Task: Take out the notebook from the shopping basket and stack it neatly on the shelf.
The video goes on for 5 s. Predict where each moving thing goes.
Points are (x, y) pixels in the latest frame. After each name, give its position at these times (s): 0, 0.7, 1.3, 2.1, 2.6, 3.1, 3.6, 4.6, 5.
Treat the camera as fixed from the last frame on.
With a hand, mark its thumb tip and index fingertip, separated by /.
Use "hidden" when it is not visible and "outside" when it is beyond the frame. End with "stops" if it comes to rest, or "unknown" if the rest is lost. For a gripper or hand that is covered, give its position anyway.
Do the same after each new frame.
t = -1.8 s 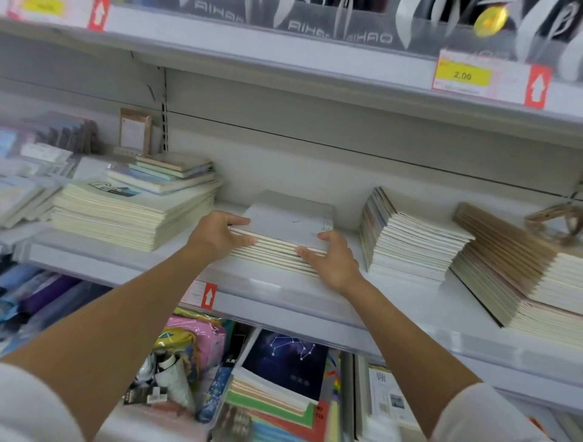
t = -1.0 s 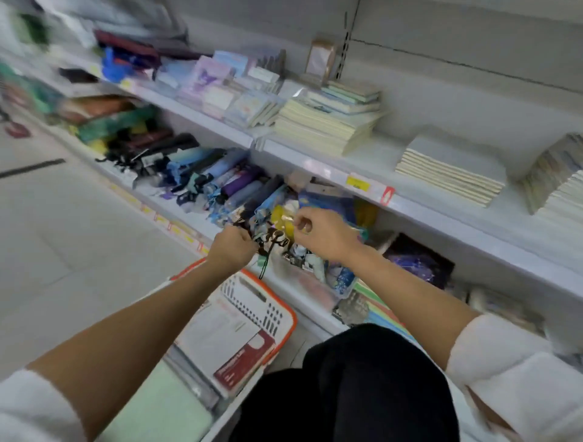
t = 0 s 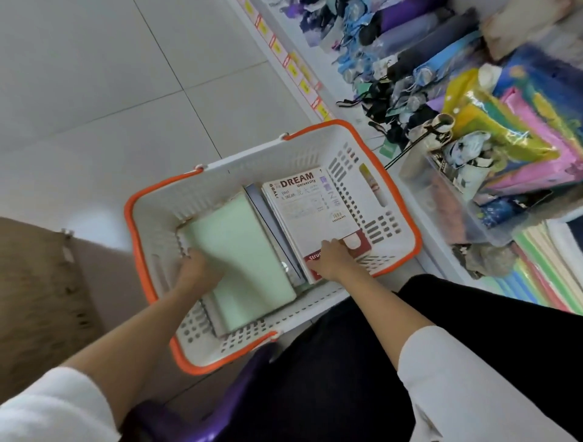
white and red DREAM notebook: (316, 221) (323, 213) (276, 242) (237, 251) (306, 190) outside outside outside outside
plain pale green notebook: (239, 261) (238, 261) (222, 275) (257, 318) (321, 293) outside outside hidden hidden
left hand: (219, 272)/(192, 256) (231, 256)/(199, 256) (203, 231)/(203, 247) (221, 232)/(224, 240) (282, 166)/(296, 177) outside unknown
right hand: (307, 261)/(322, 249) (325, 246)/(323, 246) (260, 273)/(267, 270) (287, 271)/(279, 236) (355, 210)/(353, 197) outside unknown

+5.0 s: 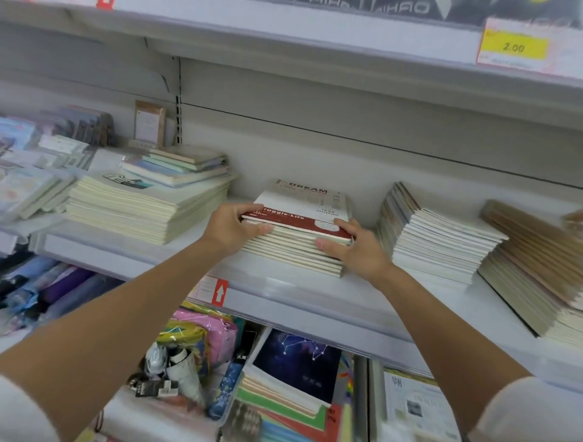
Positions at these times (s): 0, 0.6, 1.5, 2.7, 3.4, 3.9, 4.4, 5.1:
left hand: (273, 229)/(262, 206) (265, 207)/(267, 204) (188, 234)/(181, 229) outside outside outside outside outside
right hand: (314, 245)/(331, 222) (319, 225)/(333, 211) (241, 251)/(245, 228) outside outside outside outside outside/(59, 428)

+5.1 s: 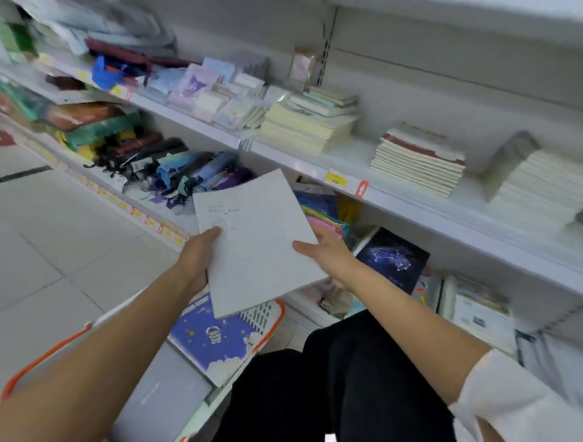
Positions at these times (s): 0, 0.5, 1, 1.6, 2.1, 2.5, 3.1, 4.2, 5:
plain white notebook: (258, 242) (425, 149) (425, 157) (418, 141) (419, 143) (423, 137) stops
blue astronaut notebook: (214, 335) (214, 335) (214, 335) (214, 335) (214, 335) (214, 335) (214, 335) (212, 337) (200, 328)
dark gray notebook: (159, 396) (159, 396) (159, 396) (159, 396) (159, 396) (159, 396) (159, 396) (147, 394) (155, 374)
left hand: (222, 231)/(229, 232) (375, 159)/(388, 145) (386, 159)/(385, 144) (387, 146)/(382, 134) (384, 147)/(381, 133) (344, 169)/(346, 167) (179, 302)/(176, 299) (120, 423)/(112, 439) (124, 393)/(130, 393)
right hand: (293, 245)/(292, 230) (455, 167)/(458, 162) (445, 188)/(467, 174) (442, 164)/(458, 155) (443, 160)/(460, 155) (402, 182)/(398, 175) (250, 280)/(250, 282) (206, 375)/(215, 344) (194, 345)/(200, 335)

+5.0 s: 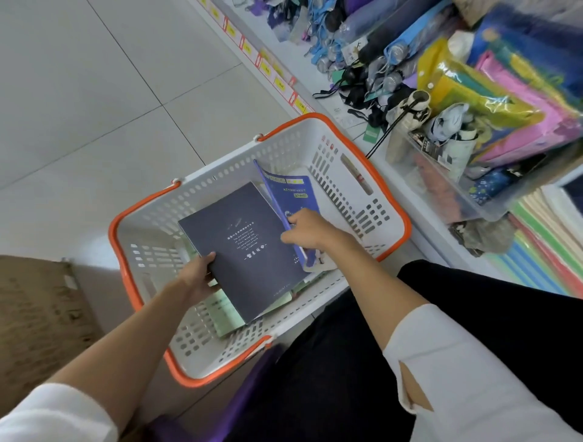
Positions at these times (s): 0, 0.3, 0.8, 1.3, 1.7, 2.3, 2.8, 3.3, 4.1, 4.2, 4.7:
blue astronaut notebook: (296, 217) (256, 244) (258, 245) (368, 185) outside hidden hidden hidden hidden hidden hidden
dark gray notebook: (244, 250) (229, 280) hidden hidden hidden hidden hidden hidden hidden hidden hidden
left hand: (216, 255)/(221, 257) (225, 232)/(242, 246) (232, 242)/(240, 238) (323, 151)/(324, 156) outside unknown
right hand: (288, 238)/(297, 231) (251, 292)/(258, 281) (300, 230)/(307, 228) (415, 189)/(400, 181) outside unknown

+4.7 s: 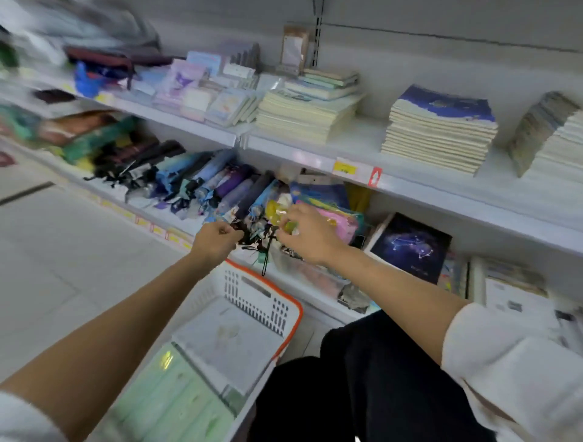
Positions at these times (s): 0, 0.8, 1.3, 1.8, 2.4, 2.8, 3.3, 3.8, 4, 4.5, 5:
white notebook with gold illustration: (228, 342) (228, 342) (222, 340) (223, 334) (157, 418) (163, 412) (185, 342) (334, 189) (421, 132) (467, 106) (469, 90)
left hand: (242, 234)/(234, 244) outside outside outside outside (134, 433)/outside (155, 337)/(152, 354) (293, 174)/(286, 188) (364, 136)/(362, 142) (401, 127)/(397, 110) (420, 118)/(405, 96)
right hand: (277, 233)/(282, 232) (216, 376)/(216, 360) (230, 377)/(230, 358) (224, 376)/(222, 354) (182, 416)/(186, 394) (200, 391)/(205, 389) (231, 332)/(228, 334) (384, 201)/(372, 199) (466, 161)/(456, 150) (494, 125)/(501, 129) (466, 130)/(483, 118)

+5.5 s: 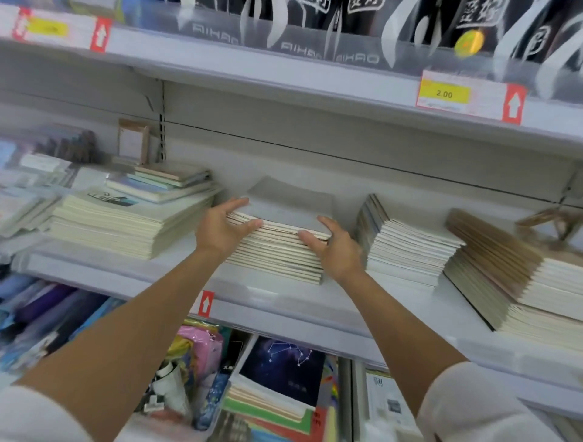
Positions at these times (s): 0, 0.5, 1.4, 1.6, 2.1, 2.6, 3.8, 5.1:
white notebook with gold illustration: (286, 205) (285, 208) (143, 294) stops
left hand: (263, 223)/(249, 201) (259, 225)/(245, 200) outside outside outside outside outside outside
right hand: (301, 230)/(319, 217) (300, 232)/(328, 214) outside outside outside outside outside outside

